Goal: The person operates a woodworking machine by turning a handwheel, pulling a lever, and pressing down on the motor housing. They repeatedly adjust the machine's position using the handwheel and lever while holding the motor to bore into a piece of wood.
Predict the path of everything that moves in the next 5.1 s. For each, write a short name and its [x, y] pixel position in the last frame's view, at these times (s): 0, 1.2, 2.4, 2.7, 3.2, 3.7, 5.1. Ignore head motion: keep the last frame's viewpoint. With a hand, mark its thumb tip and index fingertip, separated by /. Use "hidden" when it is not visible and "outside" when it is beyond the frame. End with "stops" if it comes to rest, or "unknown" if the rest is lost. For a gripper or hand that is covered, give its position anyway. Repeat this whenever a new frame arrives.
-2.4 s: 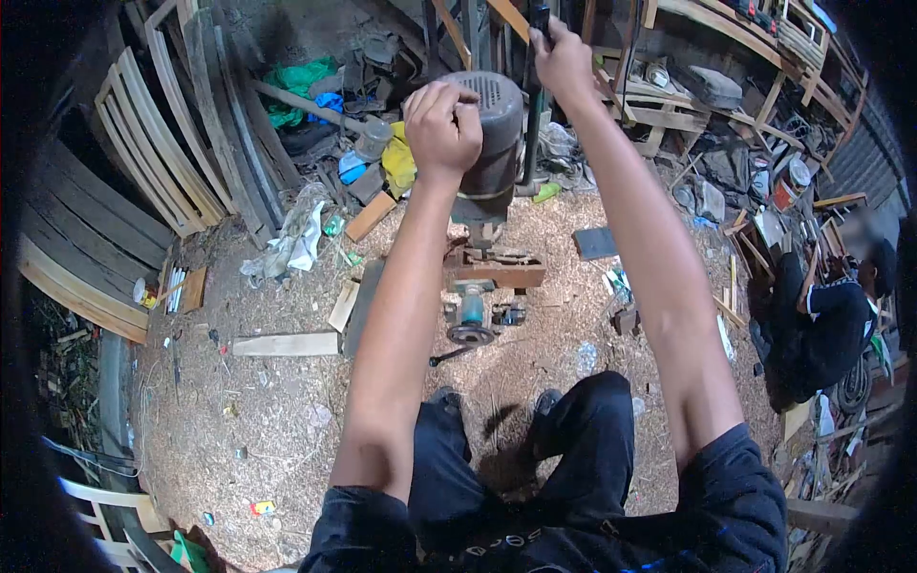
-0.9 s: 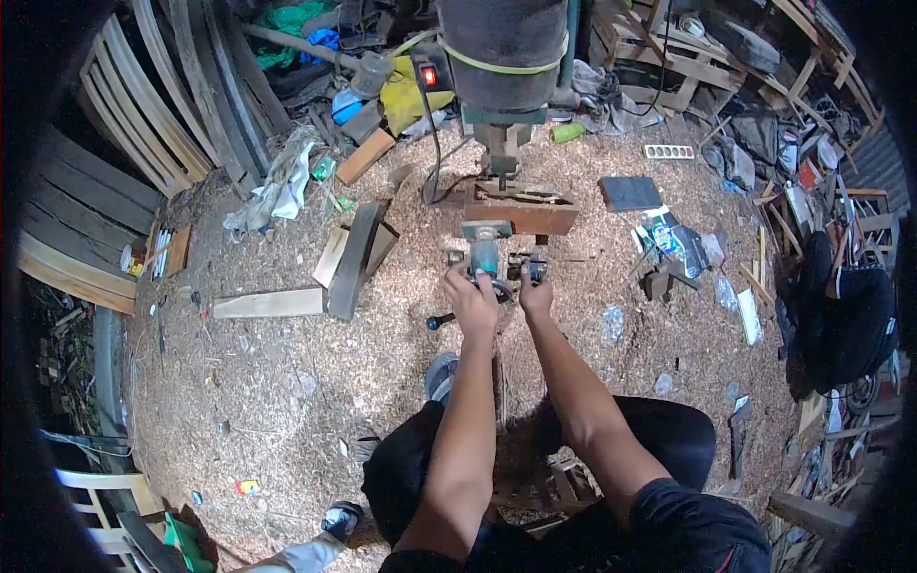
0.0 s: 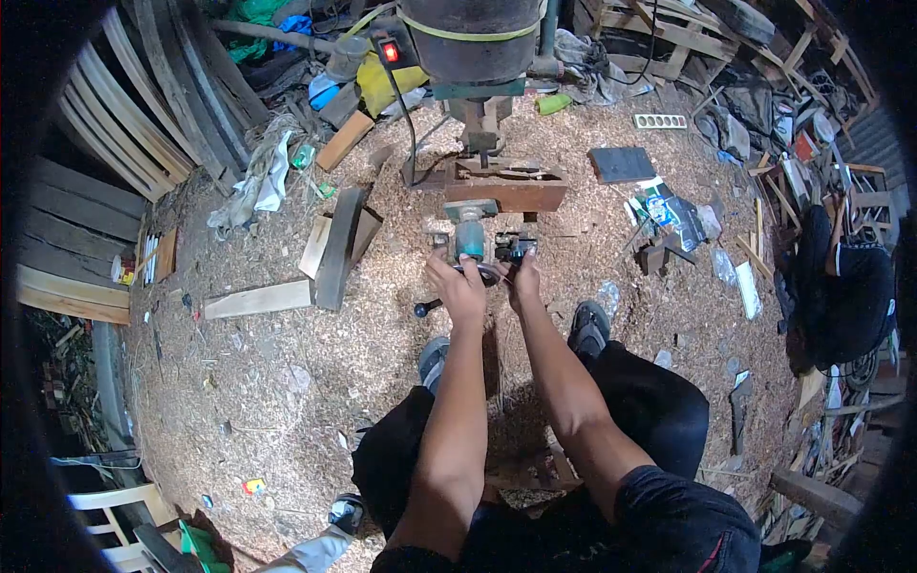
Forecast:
right hand: [531, 248]/[506, 258] [514, 250]/[516, 256] [504, 256]/[533, 243] [503, 251]/[523, 247] [503, 254]/[520, 250] [502, 257]/[528, 248] [512, 251]/[516, 255]

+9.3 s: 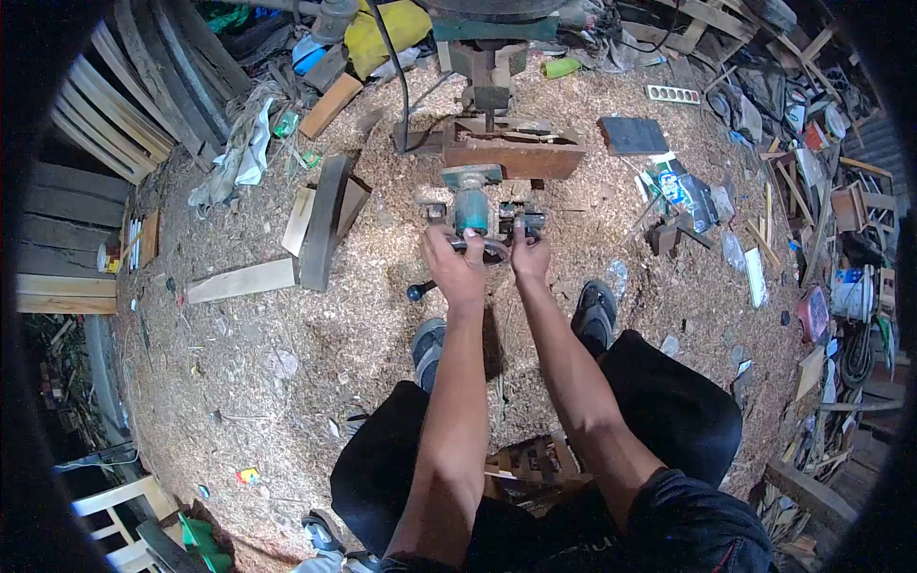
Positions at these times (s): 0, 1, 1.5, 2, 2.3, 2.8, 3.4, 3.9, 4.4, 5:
long teal feed lever with black grip: outside outside outside hidden hidden hidden [670, 133] [565, 175] [576, 174] hidden
grey cylindrical motor head: [496, 10] [496, 10] [496, 10] outside outside outside outside outside outside outside
left hand: [473, 229]/[450, 233] [473, 228]/[449, 232] [460, 186]/[437, 168] unknown
right hand: [518, 221]/[518, 234] [517, 224]/[519, 236] [570, 139]/[595, 119] unknown

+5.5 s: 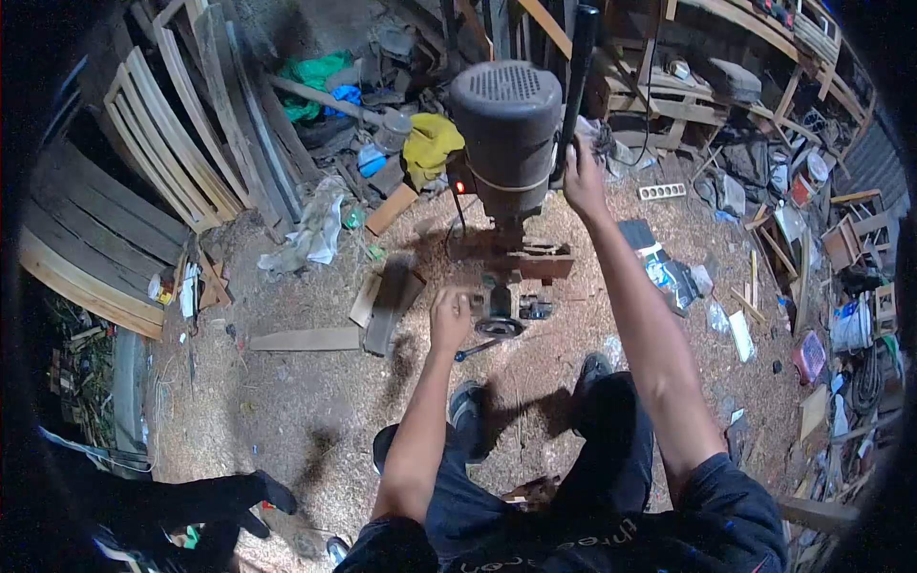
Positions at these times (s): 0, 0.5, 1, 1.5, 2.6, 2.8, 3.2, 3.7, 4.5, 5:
long teal feed lever with black grip: [575, 93] [566, 153] [566, 153] [566, 153] [598, 213] [578, 230] [569, 258] [557, 272] [559, 278] [577, 113]
grey cylindrical motor head: [507, 136] [507, 136] [507, 136] [507, 136] [519, 145] [519, 153] [517, 164] [498, 161] stops
short handle with black ball knob: [474, 350] [478, 349] [481, 348] [493, 346] [481, 351] stops
left hand: [465, 296]/[464, 288] [468, 360]/[461, 349] [469, 360]/[463, 353] [485, 360]/[480, 356] [532, 111]/[520, 94] [533, 130]/[522, 108] [527, 154]/[522, 123] [499, 306]/[494, 270] [529, 322]/[526, 298] [487, 251]/[471, 225]
right hand: [569, 147]/[571, 131] [559, 234]/[564, 224] [559, 259]/[565, 250] [550, 264]/[556, 256] [627, 168]/[597, 224] [565, 249]/[573, 236] [567, 321]/[581, 278] [551, 338]/[569, 308] [546, 333]/[569, 306] [603, 55]/[592, 47]

